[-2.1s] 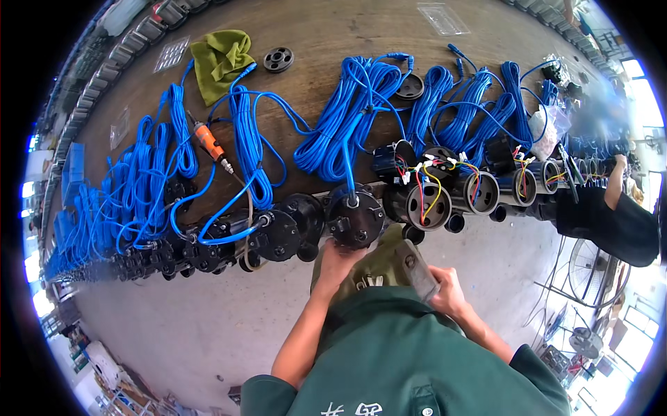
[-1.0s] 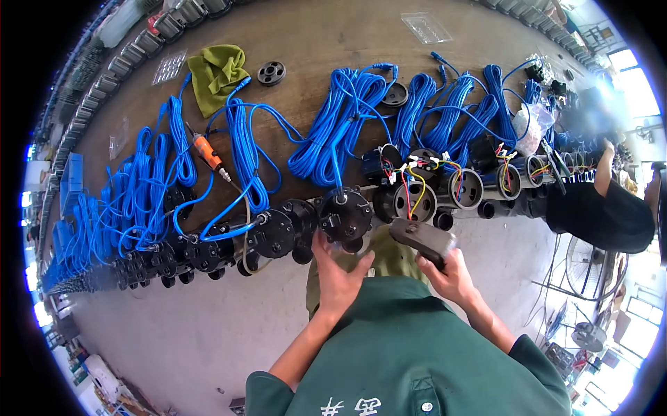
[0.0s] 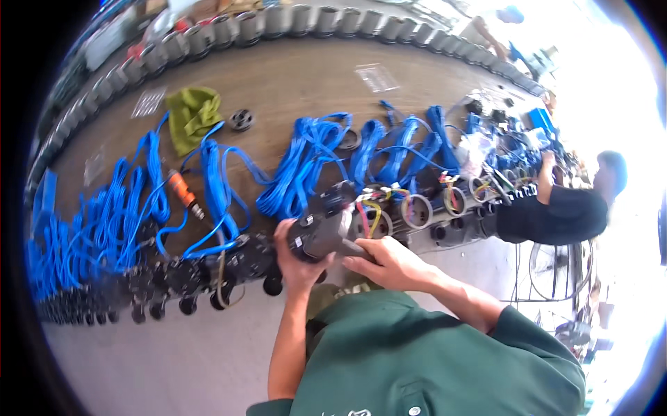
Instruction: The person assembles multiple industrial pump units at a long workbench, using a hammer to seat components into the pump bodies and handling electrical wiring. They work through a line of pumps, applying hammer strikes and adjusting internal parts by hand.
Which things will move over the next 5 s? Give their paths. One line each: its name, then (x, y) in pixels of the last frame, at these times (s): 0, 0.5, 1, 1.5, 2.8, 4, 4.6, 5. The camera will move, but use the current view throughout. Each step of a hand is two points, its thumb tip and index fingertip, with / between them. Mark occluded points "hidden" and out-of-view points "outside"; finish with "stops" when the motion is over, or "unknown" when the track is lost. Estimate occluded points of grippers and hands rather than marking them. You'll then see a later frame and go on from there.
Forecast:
steel-headed hammer: (336, 237) (459, 203) (462, 196) stops
black pump cap with blue cable: (340, 198) (340, 198) (324, 189) (383, 189) (391, 203) (386, 205) (378, 216) (373, 222)
cylindrical metal pump body: (372, 223) (372, 223) (372, 223) (372, 223) (365, 230) (365, 236) (365, 240) (358, 245)
left hand: (334, 252)/(294, 224) (384, 230)/(360, 215) (314, 188)/(300, 184) (360, 191)/(359, 177) (378, 223)/(333, 236) (377, 235)/(349, 219) (372, 237)/(364, 226) (372, 249)/(349, 234)
right hand: (346, 266)/(358, 262) (462, 215)/(471, 208) (454, 200)/(453, 188) (397, 153)/(357, 160) (396, 171)/(382, 184) (385, 176)/(377, 186) (375, 183)/(368, 192) (372, 195)/(370, 195)

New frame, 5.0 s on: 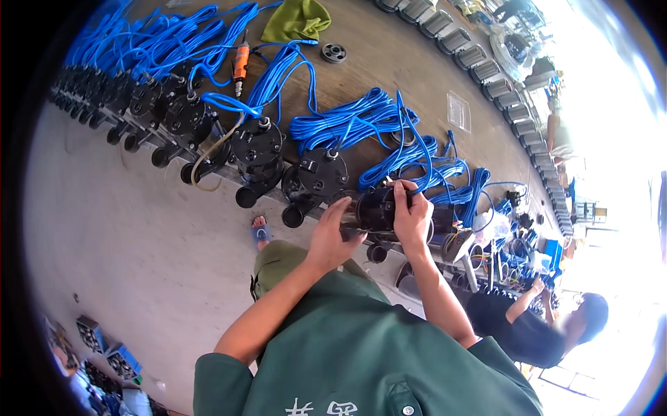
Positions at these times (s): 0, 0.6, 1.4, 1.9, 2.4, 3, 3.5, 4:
steel-headed hammer: (460, 249) (460, 249) (460, 249) (454, 255) (420, 252) (473, 262) (486, 241) (418, 245)
cylindrical metal pump body: (352, 218) (347, 209) (367, 228) (373, 224) hidden hidden hidden hidden
left hand: (360, 231)/(352, 203) (358, 228)/(351, 202) (378, 205)/(374, 187) (377, 211)/(375, 189) (376, 212)/(375, 190) (391, 243)/(382, 184) (386, 238)/(380, 189) (379, 242)/(377, 192)
right hand: (399, 184)/(396, 184) (399, 185)/(398, 186) (457, 217)/(462, 204) (459, 270)/(469, 262) (415, 265)/(416, 258) (441, 271)/(446, 253) (455, 248)/(453, 254) (418, 248)/(408, 245)

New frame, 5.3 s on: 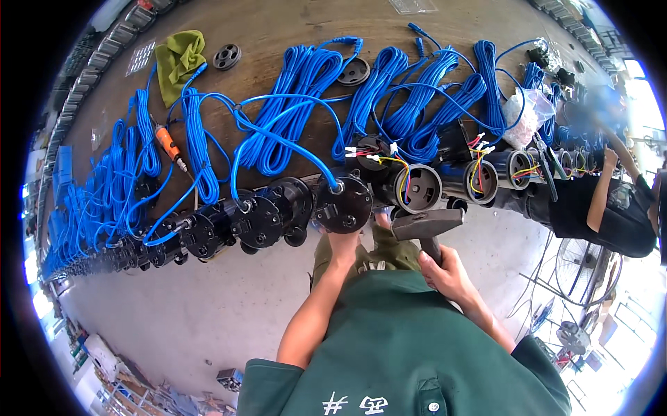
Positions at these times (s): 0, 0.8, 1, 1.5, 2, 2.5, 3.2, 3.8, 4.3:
steel-headed hammer: (427, 228) (433, 219) (439, 216) (402, 222) (423, 232) (388, 272) (405, 281) (445, 237) (445, 231)
left hand: (364, 217)/(357, 215) (359, 222)/(349, 212) (359, 221)/(347, 206) (359, 227)/(347, 212) (363, 223)/(354, 216) (364, 223)/(354, 217) (366, 227)/(357, 223) (364, 225)/(352, 214) (358, 238)/(351, 237)
right hand: (419, 253)/(425, 267) (428, 240)/(433, 260) (432, 237)/(436, 257) (396, 245)/(402, 265) (413, 256)/(426, 270) (397, 278)/(402, 268) (407, 281)/(416, 276) (416, 253)/(416, 257) (426, 253)/(430, 259)

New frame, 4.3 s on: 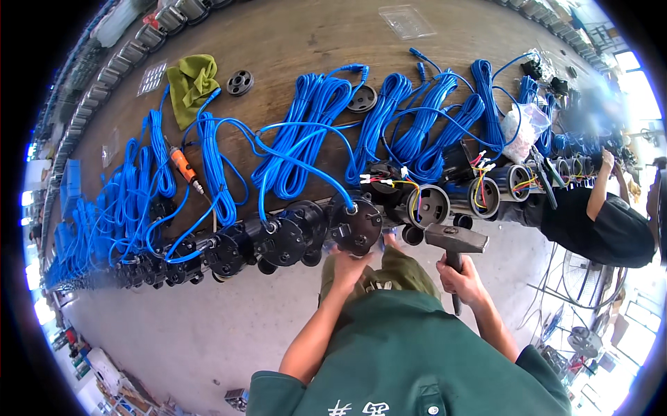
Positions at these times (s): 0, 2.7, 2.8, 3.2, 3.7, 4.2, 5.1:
steel-headed hammer: (455, 243) (532, 179) stops
black pump cap with blue cable: (384, 181) (363, 162) (361, 163) (434, 152) (461, 156) (457, 167) (474, 196)
left hand: (372, 256)/(365, 256) (381, 178)/(360, 170) (384, 171)/(363, 165) (428, 128)/(410, 114) (411, 171)/(406, 172) (412, 177)/(430, 183) (435, 203)/(439, 206)

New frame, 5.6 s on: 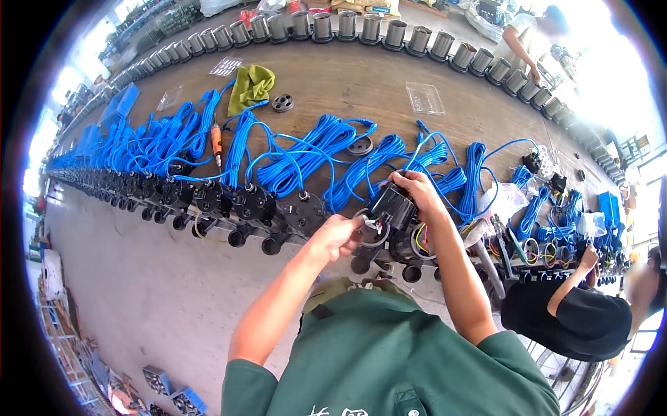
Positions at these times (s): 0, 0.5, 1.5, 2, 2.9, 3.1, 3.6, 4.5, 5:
steel-headed hammer: (477, 238) (477, 238) (477, 238) (477, 238) (468, 267) (434, 264) (426, 229) (403, 203) (444, 213)
black pump cap with blue cable: (393, 206) (397, 204) (379, 216) (368, 223) (368, 230) (367, 229) (366, 231) (376, 227) (376, 224)
left hand: (365, 219)/(362, 232) (369, 225)/(364, 222) (370, 238)/(366, 235) (363, 223)/(357, 207) (365, 229)/(363, 209) (366, 230)/(364, 210) (366, 231)/(364, 212) (390, 248)/(369, 206) (386, 243)/(368, 204)
right hand: (394, 175)/(388, 182) (391, 176)/(387, 183) (389, 184)/(384, 188) (377, 204)/(378, 202) (454, 279)/(456, 281) (425, 285)/(428, 292) (425, 262)/(423, 258) (410, 242)/(414, 259) (429, 243)/(429, 270)

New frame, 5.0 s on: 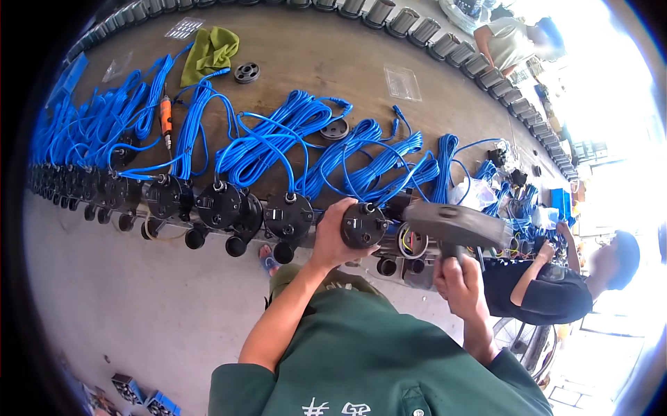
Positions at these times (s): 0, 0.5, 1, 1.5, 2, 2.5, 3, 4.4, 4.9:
steel-headed hammer: (455, 228) (394, 237) (411, 234) (411, 268) (393, 273) (407, 270) (432, 262) (418, 267) (446, 260)
black pump cap with blue cable: (364, 225) (361, 229) (356, 227) (321, 246) (321, 252) (326, 248) stops
left hand: (373, 244)/(356, 202) (373, 250)/(357, 205) (368, 249)/(350, 204) (337, 269)/(325, 260) (334, 264)/(329, 261) (334, 264)/(331, 256) stops
right hand: (435, 254)/(431, 279) (395, 262)/(397, 257) (407, 261)/(408, 272) (403, 288)/(402, 306) (392, 289)/(392, 307) (402, 292)/(401, 309) (420, 286)/(420, 304) (402, 291)/(404, 304) (415, 279)/(413, 292)

